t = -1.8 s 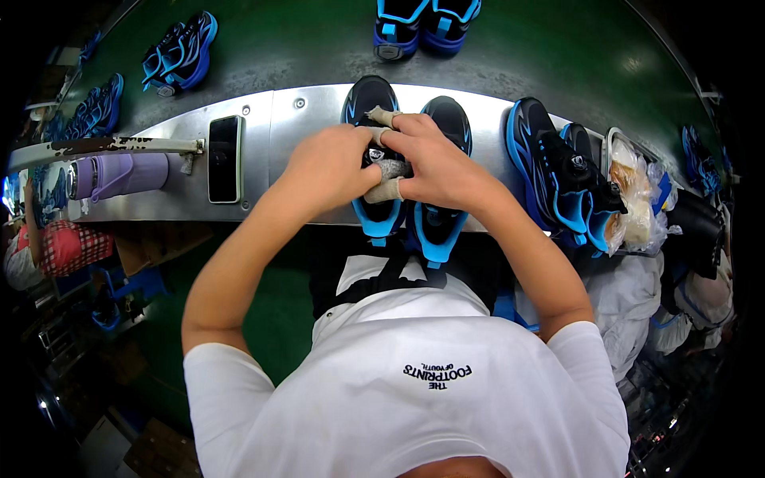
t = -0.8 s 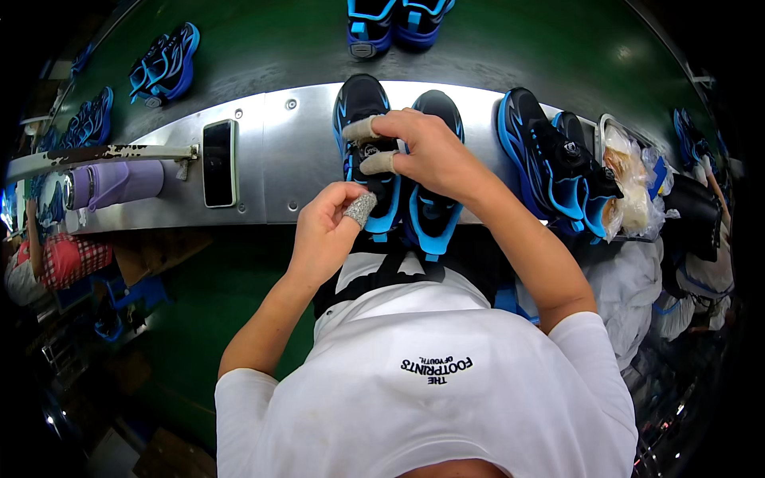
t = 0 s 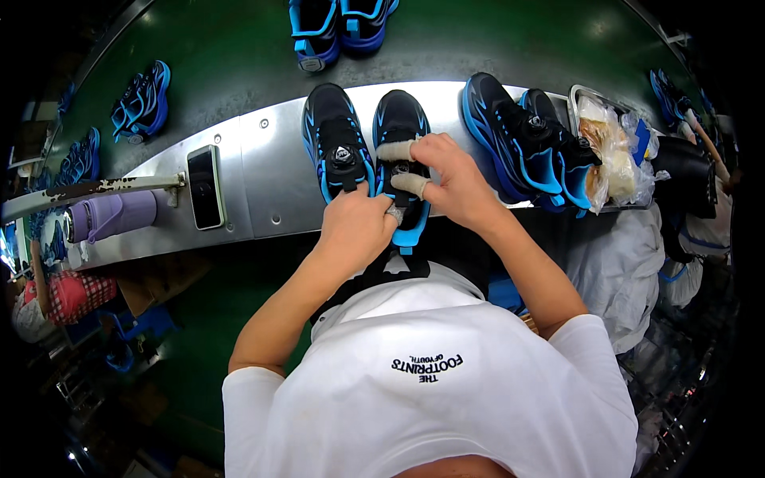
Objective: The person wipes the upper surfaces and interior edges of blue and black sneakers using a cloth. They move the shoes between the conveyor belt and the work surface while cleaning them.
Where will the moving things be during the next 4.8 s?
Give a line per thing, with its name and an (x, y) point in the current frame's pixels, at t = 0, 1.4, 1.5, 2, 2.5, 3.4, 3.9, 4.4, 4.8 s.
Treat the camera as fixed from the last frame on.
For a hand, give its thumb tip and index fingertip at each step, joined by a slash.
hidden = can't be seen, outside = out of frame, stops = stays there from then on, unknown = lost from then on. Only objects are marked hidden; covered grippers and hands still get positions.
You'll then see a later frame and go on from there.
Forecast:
black and blue sneaker: (338, 153) (331, 155) (331, 163) (335, 172) (337, 173) (333, 156) stops
black and blue sneaker: (403, 165) (401, 119) (400, 121) (400, 128) (399, 128) (388, 142) stops
left hand: (387, 212)/(378, 209) (379, 207)/(376, 173) (360, 204)/(353, 175) (331, 180)/(336, 144) (340, 206)/(353, 173) (326, 168)/(336, 127) (333, 166)/(338, 132) (336, 158)/(338, 126) (337, 155)/(339, 122)
right hand: (404, 183)/(388, 149) (398, 122)/(378, 73) (408, 116)/(386, 76) (416, 124)/(389, 97) (408, 129)/(388, 101) (395, 155)/(380, 135) (396, 159)/(385, 136) (402, 150)/(388, 133) (387, 156)/(367, 137)

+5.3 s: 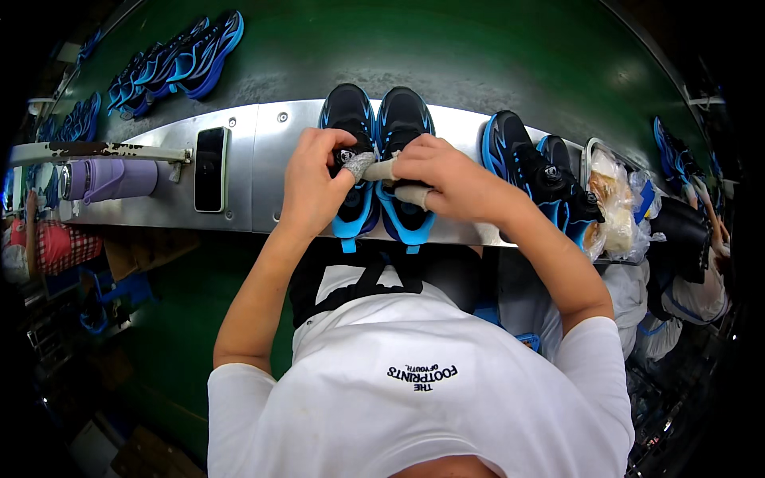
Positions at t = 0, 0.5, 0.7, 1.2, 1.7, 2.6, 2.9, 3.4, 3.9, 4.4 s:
left hand: (350, 166)/(352, 142) (350, 170)/(361, 140) (357, 177)/(364, 147) (349, 176)/(362, 140) (353, 175)/(364, 153) (413, 209)/(425, 202) (411, 211)/(424, 204) (412, 209)/(424, 205) (413, 209)/(424, 211) (359, 170)/(357, 144)
right hand: (410, 189)/(384, 177) (412, 189)/(393, 153) (405, 183)/(387, 142) (404, 193)/(390, 150) (405, 188)/(389, 145) (411, 193)/(390, 163) (412, 195)/(387, 164) (401, 203)/(384, 168) (408, 193)/(396, 154) (392, 128)/(384, 111)

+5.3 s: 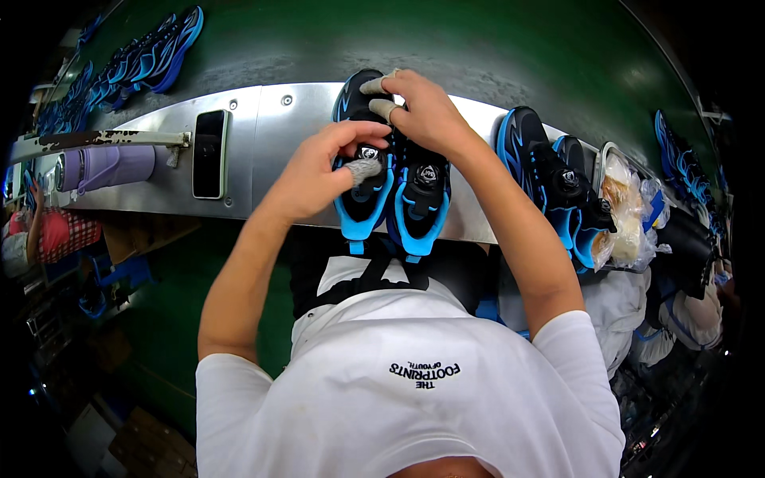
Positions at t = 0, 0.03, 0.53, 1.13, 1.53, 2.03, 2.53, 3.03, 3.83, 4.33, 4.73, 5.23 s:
black and blue sneaker: (365, 155) (363, 155) (363, 157) (363, 155) (364, 155) (363, 158) (365, 160) (363, 159) (361, 164) (356, 165) (360, 170) (362, 177)
left hand: (365, 168)/(374, 129) (366, 170)/(376, 130) (367, 171)/(376, 132) (372, 173)/(382, 141) (371, 169)/(372, 145) (370, 173)/(380, 155) (361, 168)/(343, 155) (346, 175)/(358, 151) (380, 175)/(366, 141) (355, 176)/(373, 154) (346, 173)/(373, 163) (357, 194)/(365, 155)
right hand: (379, 107)/(369, 89) (379, 107)/(369, 89) (379, 107)/(370, 92) (381, 112)/(370, 94) (385, 111)/(370, 92) (392, 112)/(373, 96) (364, 188)/(368, 142) (370, 184)/(373, 143) (404, 153)/(393, 127) (401, 150)/(390, 127) (438, 145)/(426, 122) (443, 180)/(433, 153)

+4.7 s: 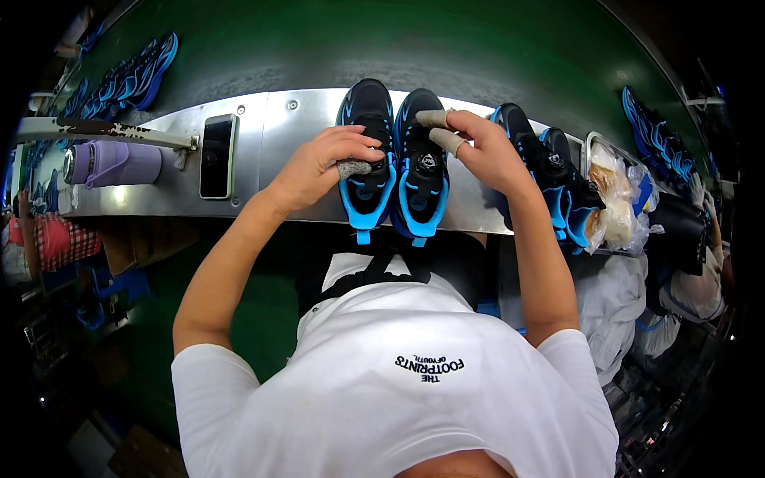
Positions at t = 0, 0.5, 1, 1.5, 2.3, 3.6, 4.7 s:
black and blue sneaker: (367, 155) (371, 161) (371, 160) (363, 157) (312, 4) (292, 13) (292, 13)
black and blue sneaker: (422, 164) (427, 168) (425, 169) (421, 163) (358, 17) (346, 19) (346, 19)
black and blue sneaker: (528, 167) (528, 167) (528, 167) (528, 167) (528, 167) (408, 143) (410, 146)
black and blue sneaker: (571, 189) (571, 189) (571, 189) (571, 189) (572, 189) (460, 165) (459, 177)
left hand: (350, 167)/(375, 157) (361, 186)/(368, 148) (406, 215)/(405, 200) (411, 216)/(395, 214) (336, 23)/(328, 20) (401, 144)/(432, 131) (403, 154)/(431, 147)
right hand: (433, 137)/(422, 118) (440, 168)/(429, 146) (409, 156)/(397, 130) (385, 184)/(357, 149) (548, 243)/(559, 212) (467, 165)/(466, 135) (469, 198)/(458, 182)

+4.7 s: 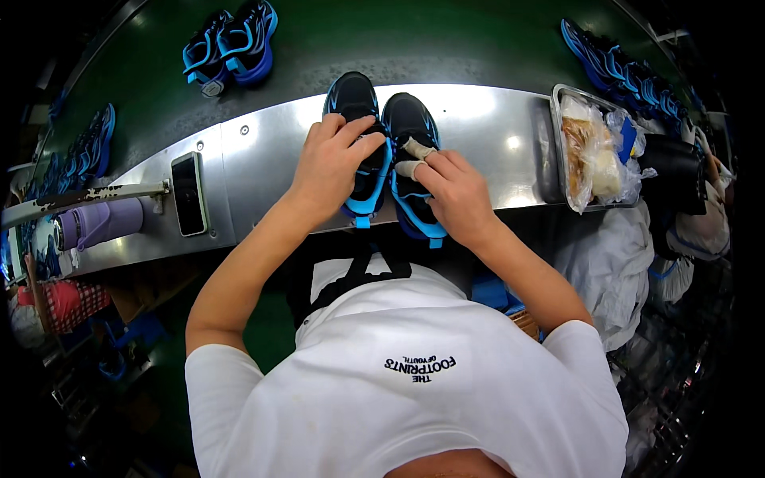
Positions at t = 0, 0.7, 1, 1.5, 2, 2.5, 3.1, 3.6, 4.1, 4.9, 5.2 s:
black and blue sneaker: (415, 165) (409, 146) (409, 157) (416, 163) stops
left hand: (352, 155)/(377, 141) (345, 145)/(374, 125) (354, 152)/(379, 131) (361, 145)/(377, 130) (363, 141)/(376, 117) (353, 149)/(372, 118) (420, 205)/(435, 196) (429, 212)/(442, 198) (432, 212)/(443, 206) stops
right hand: (429, 184)/(412, 171) (417, 160)/(402, 139) (407, 183)/(397, 165) (420, 175)/(406, 160) (424, 177)/(416, 157) (431, 181)/(418, 157) (428, 185)/(413, 165) (432, 190)/(415, 168) (427, 193)/(419, 173) (428, 197)/(414, 174) (431, 187)/(414, 165)

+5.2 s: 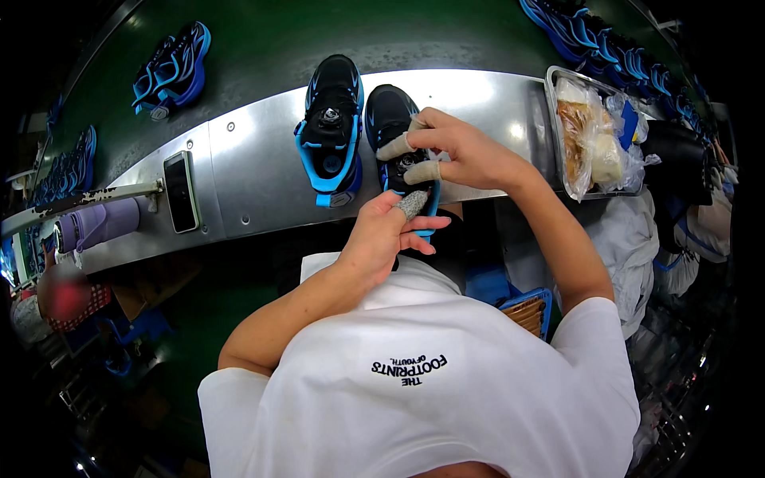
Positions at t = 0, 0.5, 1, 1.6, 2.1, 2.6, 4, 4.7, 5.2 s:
black and blue sneaker: (331, 127) (331, 127) (331, 127) (336, 134) (338, 132) (336, 132) (289, 67) (197, 29) (300, 131)
black and blue sneaker: (398, 157) (399, 156) (400, 162) (400, 162) (400, 162) (400, 162) (353, 109) (239, 10) (365, 125)
left hand: (414, 201)/(427, 195) (413, 201)/(427, 196) (393, 199)/(401, 201) (329, 137)/(337, 101) (341, 141)/(349, 101) (334, 136)/(334, 98) (334, 108)/(319, 113) (252, 97)/(261, 91) (305, 137)/(297, 95)
right hand: (414, 176)/(396, 153) (412, 173)/(398, 152) (401, 143)/(394, 124) (307, 84)/(315, 60) (309, 86)/(313, 63) (307, 86)/(311, 63) (430, 74)/(426, 69) (512, 24)/(526, 23) (369, 210)/(350, 189)

